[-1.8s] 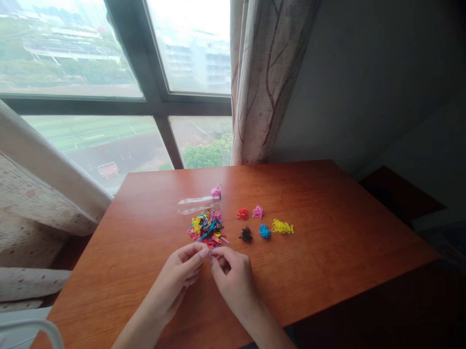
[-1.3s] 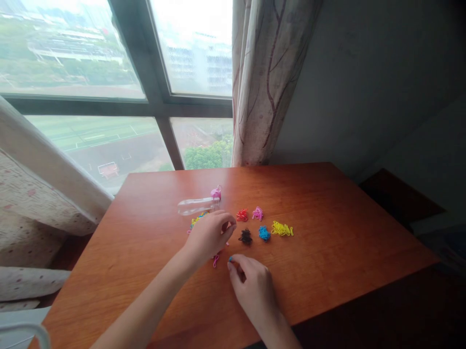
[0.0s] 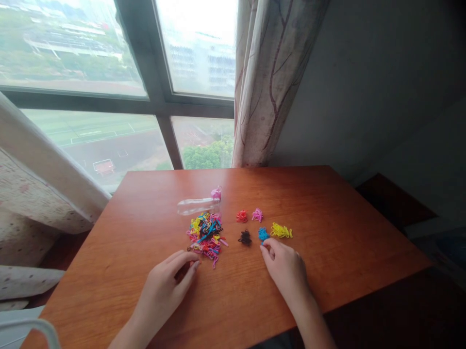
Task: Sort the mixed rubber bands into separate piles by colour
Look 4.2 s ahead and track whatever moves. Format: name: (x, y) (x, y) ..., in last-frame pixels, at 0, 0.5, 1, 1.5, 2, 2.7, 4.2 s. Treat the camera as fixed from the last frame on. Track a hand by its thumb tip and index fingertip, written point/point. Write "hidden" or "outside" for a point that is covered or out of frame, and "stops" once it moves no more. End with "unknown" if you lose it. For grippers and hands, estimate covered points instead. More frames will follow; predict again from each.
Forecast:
left hand: (196, 265)/(200, 265) (198, 265)/(201, 267) (198, 266)/(202, 267) (201, 269)/(204, 270) (210, 271)/(210, 270) (209, 267)/(210, 272) (190, 247)/(190, 249)
right hand: (266, 247)/(265, 251) (265, 246)/(265, 251) (270, 246)/(267, 250) (240, 258)/(238, 268) (234, 263)/(231, 271) (234, 264)/(231, 272) (232, 262)/(228, 264)

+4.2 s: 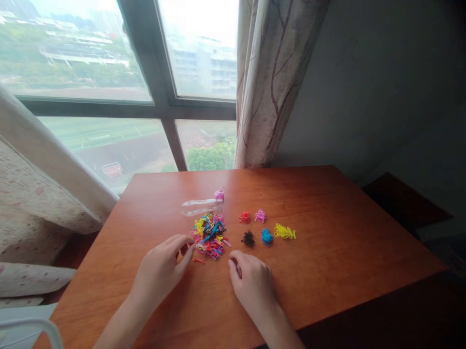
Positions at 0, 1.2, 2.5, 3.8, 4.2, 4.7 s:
yellow rubber band: hidden (218, 243) (231, 245) hidden hidden hidden
red rubber band: (199, 261) hidden hidden (202, 257) (217, 237) (239, 214)
left hand: (194, 247)/(193, 249) (201, 258)/(205, 258) (199, 260)/(200, 262) (197, 261)/(200, 262) (214, 240)/(216, 241) (235, 217)/(237, 221)
right hand: (235, 262)/(231, 264) (219, 247)/(219, 244) (237, 245)/(233, 250) (264, 246)/(259, 246) (228, 265)/(223, 272) (229, 267)/(222, 272)

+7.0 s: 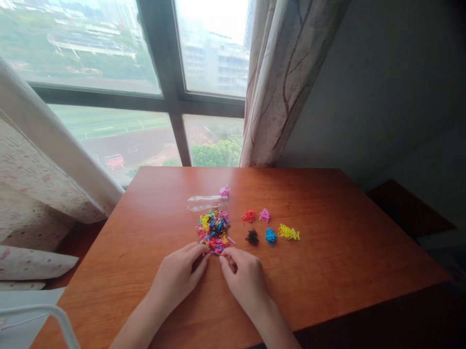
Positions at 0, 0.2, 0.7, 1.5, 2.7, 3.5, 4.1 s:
black rubber band: (221, 255) (222, 256) (255, 241) hidden hidden hidden hidden
red rubber band: hidden hidden hidden (210, 251) (256, 214) hidden hidden
left hand: (206, 257)/(212, 256) (206, 257)/(212, 255) (207, 257)/(212, 256) (207, 256)/(212, 255) (253, 216)/(253, 218) (237, 224)/(238, 225) (211, 255)/(213, 254)
right hand: (224, 258)/(220, 261) (228, 259)/(224, 261) (258, 242)/(256, 243) (236, 260)/(230, 262) (236, 260)/(230, 266) stops

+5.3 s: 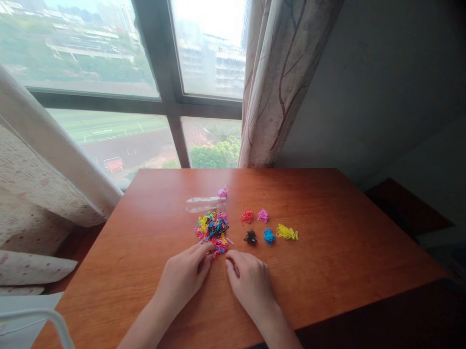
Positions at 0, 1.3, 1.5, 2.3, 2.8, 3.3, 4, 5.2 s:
red rubber band: hidden (212, 257) (213, 255) (246, 212) hidden hidden hidden hidden
pink rubber band: (230, 240) (230, 240) (230, 240) (230, 240) (230, 240) (232, 242) (265, 220) hidden
left hand: (210, 256)/(216, 249) (209, 261)/(212, 261) (210, 259)/(212, 260) (242, 216)/(240, 216) (213, 242)/(214, 242) (206, 259)/(211, 259) (205, 260)/(211, 261) (209, 261)/(211, 262)
right hand: (233, 262)/(227, 264) (234, 262)/(226, 263) (234, 262)/(226, 263) (234, 263)/(227, 264) (232, 261)/(227, 263) (237, 250)/(235, 248) (269, 226)/(267, 227) (231, 262)/(227, 266)

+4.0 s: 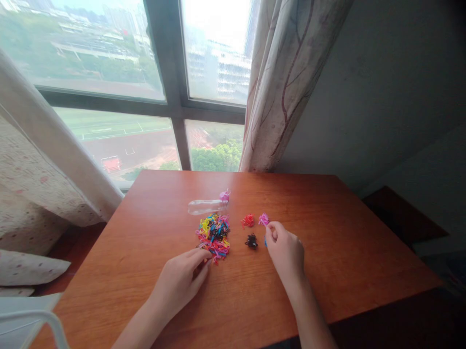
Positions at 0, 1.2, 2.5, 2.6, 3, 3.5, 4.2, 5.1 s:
left hand: (206, 263)/(212, 264) (210, 263)/(212, 265) (211, 259)/(216, 258) (212, 259)/(216, 258) (211, 260)/(214, 261) (209, 259)/(210, 262) (216, 252)/(217, 254) (228, 232)/(232, 234)
right hand: (270, 230)/(268, 231) (232, 265)/(227, 269) (232, 267)/(226, 270) (232, 267)/(226, 270) (232, 267)/(227, 272) (231, 267)/(226, 270) stops

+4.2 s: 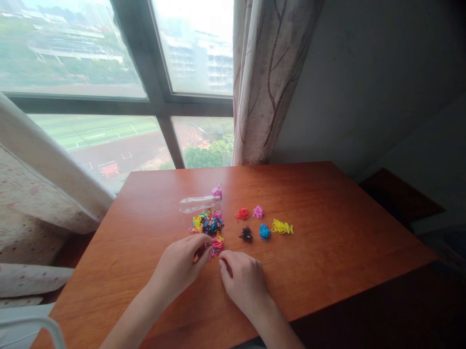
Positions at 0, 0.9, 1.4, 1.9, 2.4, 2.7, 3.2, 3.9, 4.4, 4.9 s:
pink rubber band: hidden hidden hidden (210, 253) (228, 241) (261, 212) (257, 214) hidden hidden hidden
left hand: (208, 249)/(211, 251) (219, 228)/(224, 230) (203, 259)/(206, 259) (202, 260)/(207, 260) (202, 260)/(207, 259) (202, 260)/(208, 259) (203, 260)/(208, 260) (207, 258)/(208, 259) (208, 260)/(210, 261) (210, 258)/(214, 260)
right hand: (225, 262)/(221, 265) (226, 263)/(220, 264) (224, 260)/(220, 263) (218, 255)/(214, 259) (236, 242)/(233, 246) (264, 214)/(264, 214) (262, 219)/(258, 220) (230, 260)/(225, 267) (225, 255)/(219, 256) (225, 255)/(220, 257)

